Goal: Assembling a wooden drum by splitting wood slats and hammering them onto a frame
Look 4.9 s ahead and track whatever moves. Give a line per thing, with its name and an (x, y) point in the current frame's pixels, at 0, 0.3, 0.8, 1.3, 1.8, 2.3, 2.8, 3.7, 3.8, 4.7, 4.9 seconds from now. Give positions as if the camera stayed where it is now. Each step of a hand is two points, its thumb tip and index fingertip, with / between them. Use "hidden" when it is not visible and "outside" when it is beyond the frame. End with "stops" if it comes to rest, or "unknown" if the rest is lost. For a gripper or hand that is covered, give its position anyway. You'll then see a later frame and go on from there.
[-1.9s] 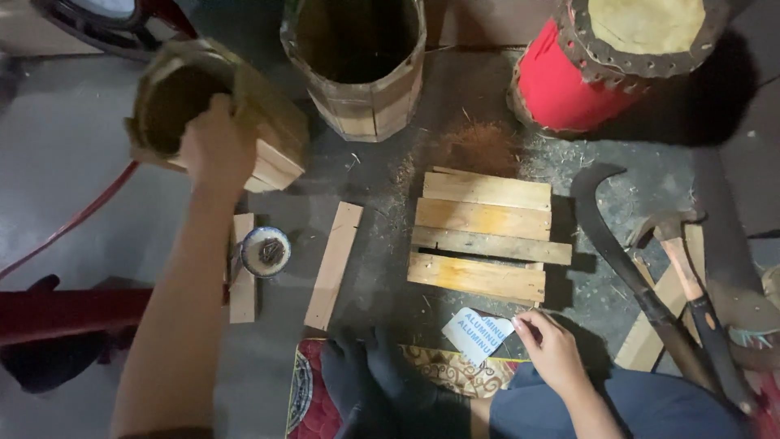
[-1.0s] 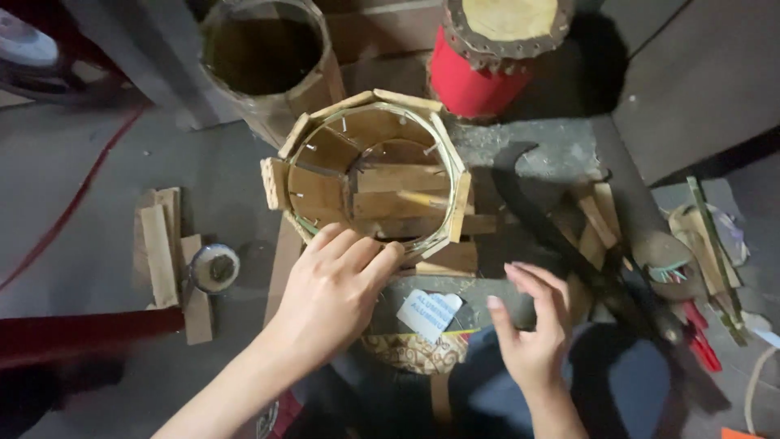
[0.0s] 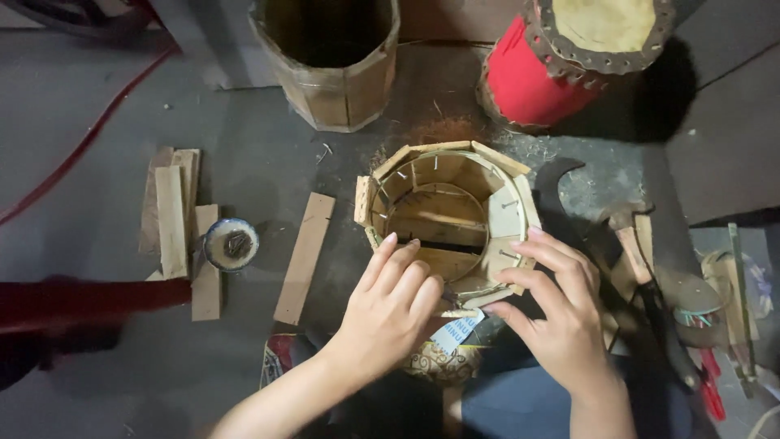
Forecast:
unfinished slatted wooden drum frame: (445, 226) (446, 225) (441, 228) (437, 259) (435, 264) (434, 261) (437, 262) (443, 261) (443, 262) (450, 221) (450, 222)
left hand: (439, 294)/(435, 275) (437, 295)/(436, 276) (426, 306)/(434, 280) (425, 340)/(440, 304) (437, 356)/(433, 313) (433, 348)/(434, 324) (435, 344)/(440, 324) (441, 343)/(443, 324) (441, 345)/(443, 324) (462, 314)/(448, 280) (449, 318)/(447, 275)
right hand: (484, 307)/(499, 279) (488, 302)/(498, 280) (480, 315)/(491, 283) (476, 336)/(488, 315) (469, 339)/(485, 320) (472, 340)/(481, 321) (477, 340)/(484, 322) (469, 349)/(480, 332) (467, 348)/(481, 332) (507, 305)/(539, 282) (486, 308)/(499, 285)

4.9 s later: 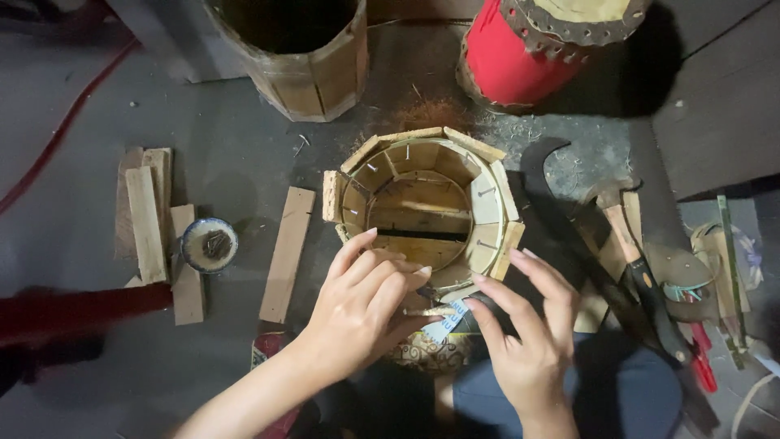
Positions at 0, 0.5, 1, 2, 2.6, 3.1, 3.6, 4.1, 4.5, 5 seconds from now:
unfinished slatted wooden drum frame: (424, 217) (425, 218) (422, 217) (430, 117) (438, 122) (434, 135) (434, 135) (443, 132) (462, 131) (440, 134)
left hand: (428, 317)/(422, 273) (435, 316)/(425, 278) (414, 314)/(426, 263) (410, 220)/(417, 207) (419, 233)/(422, 222) (418, 247)/(425, 229) (417, 258)/(422, 241) (406, 254)/(365, 232) (413, 231)/(405, 222) (414, 225)/(408, 241)
right hand: (467, 303)/(478, 279) (474, 298)/(488, 266) (464, 297)/(474, 268) (458, 199)/(463, 209) (451, 226)/(454, 225) (453, 254)/(448, 248) (439, 254)/(439, 250) (434, 250)/(439, 230) (425, 242)/(439, 224) (424, 253)/(435, 249)

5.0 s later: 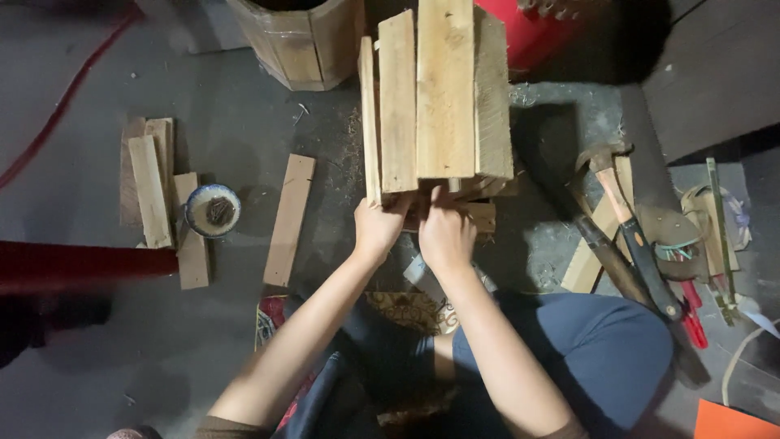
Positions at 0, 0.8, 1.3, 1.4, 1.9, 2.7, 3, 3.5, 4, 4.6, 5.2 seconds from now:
unfinished slatted wooden drum frame: (436, 101) (431, 108) (423, 105) (423, 103) (405, 108) (422, 111) (427, 109) (428, 107) (427, 107) (429, 104) (426, 109)
claw hammer: (626, 218) (626, 218) (626, 218) (626, 218) (622, 210) (619, 260) (479, 293) (453, 247) stops
left hand: (411, 189)/(405, 206) (411, 193)/(396, 189) (412, 200)/(394, 193) (410, 197)/(395, 191) (407, 202)/(398, 193) (405, 205)/(393, 185) (404, 204)/(391, 181) (403, 205)/(389, 175) (404, 206)/(391, 177) (405, 206)/(396, 183) (404, 208)/(395, 186)
right hand: (420, 220)/(431, 217) (480, 226)/(491, 224) (570, 220)/(586, 219) (568, 227)/(585, 220) (605, 214)/(616, 208) (611, 301)/(605, 288) (481, 317)/(486, 325) (466, 275)/(477, 273) (467, 276)/(470, 249) stops

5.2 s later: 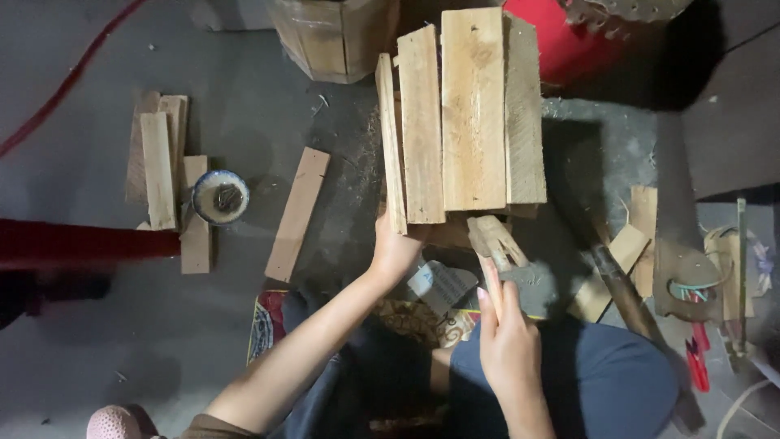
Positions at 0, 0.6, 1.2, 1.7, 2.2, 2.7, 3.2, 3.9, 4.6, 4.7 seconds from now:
unfinished slatted wooden drum frame: (462, 119) (462, 120) (465, 114) (468, 117) (435, 104) (424, 140) (434, 148) (449, 137) (479, 138) (489, 144)
claw hammer: (495, 288) (489, 289) (490, 286) (518, 309) stops
left hand: (426, 221)/(418, 196) (424, 221)/(416, 195) (424, 216)/(414, 189) (419, 214)/(408, 191) (408, 201)/(418, 201) (408, 225)/(421, 228) (417, 225)/(430, 232) (418, 233)/(429, 236) (431, 231)/(425, 204) (431, 234)/(425, 203)
right hand: (485, 300)/(494, 278) (478, 298)/(490, 288) (480, 293)/(492, 286) (507, 323)/(516, 328) (501, 323)/(511, 322) (502, 322)/(515, 315) (503, 323)/(514, 321) (505, 323)/(519, 317) (507, 321)/(514, 326) (507, 322)/(514, 327)

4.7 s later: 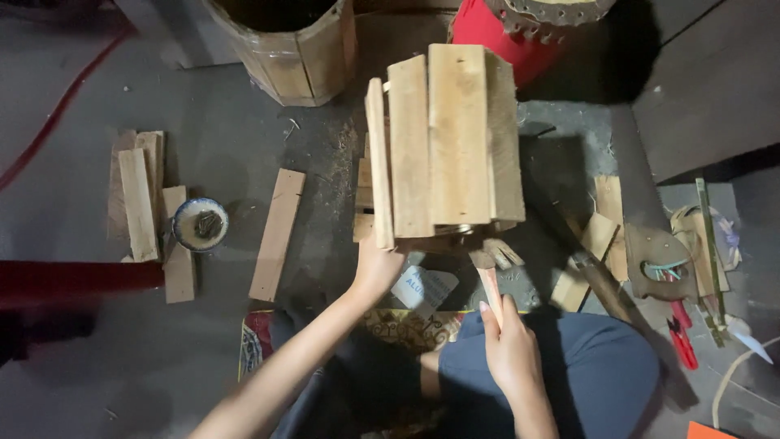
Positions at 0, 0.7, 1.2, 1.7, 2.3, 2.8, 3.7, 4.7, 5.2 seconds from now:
unfinished slatted wooden drum frame: (445, 145) (445, 143) (444, 143) (444, 148) (444, 143) (447, 143) (452, 145) (446, 138) (424, 144)
claw hammer: (494, 300) (477, 302) (481, 309) (473, 301) (471, 296) (520, 343) (471, 347) (465, 359) (465, 359)
left hand: (402, 235)/(394, 207) (403, 245)/(392, 209) (404, 243)/(394, 213) (406, 245)/(400, 221) (408, 239)/(403, 223) (407, 238)/(400, 217) (406, 239)/(400, 237) (398, 231)/(389, 221) (391, 232)/(357, 194)
right hand: (486, 312)/(494, 317) (469, 315)/(477, 310) (471, 320)/(481, 308) (464, 310)/(475, 299) (464, 309)/(475, 292) (507, 354)/(503, 367) (462, 361)/(485, 371) (513, 224)/(528, 172) (464, 233)/(489, 195)

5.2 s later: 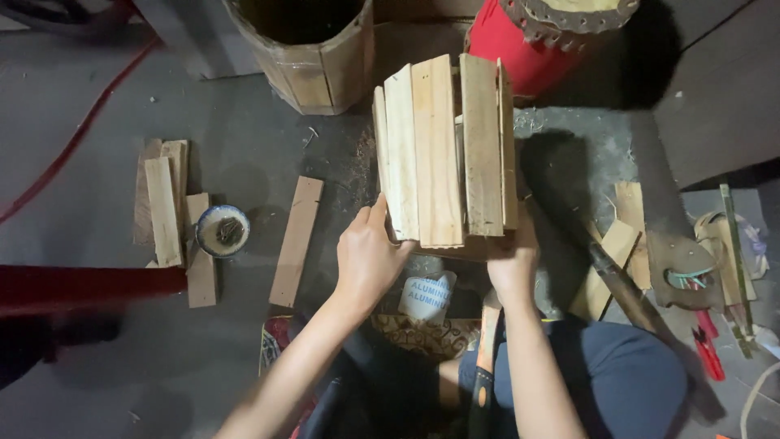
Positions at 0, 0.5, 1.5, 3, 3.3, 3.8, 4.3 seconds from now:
claw hammer: (484, 363) (484, 363) (496, 350) (479, 300) (490, 304) (531, 310) (527, 285)
left hand: (414, 235)/(381, 199) (413, 241)/(381, 196) (406, 239)/(378, 194) (414, 237)/(399, 199) (412, 239)/(401, 205) (408, 239)/(399, 205) (411, 236)/(392, 189)
right hand: (484, 239)/(509, 202) (491, 258)/(522, 229) (481, 335)/(511, 306) (468, 303)/(478, 273) (476, 310)/(486, 285) (518, 306)/(519, 299) (511, 280)/(525, 266)

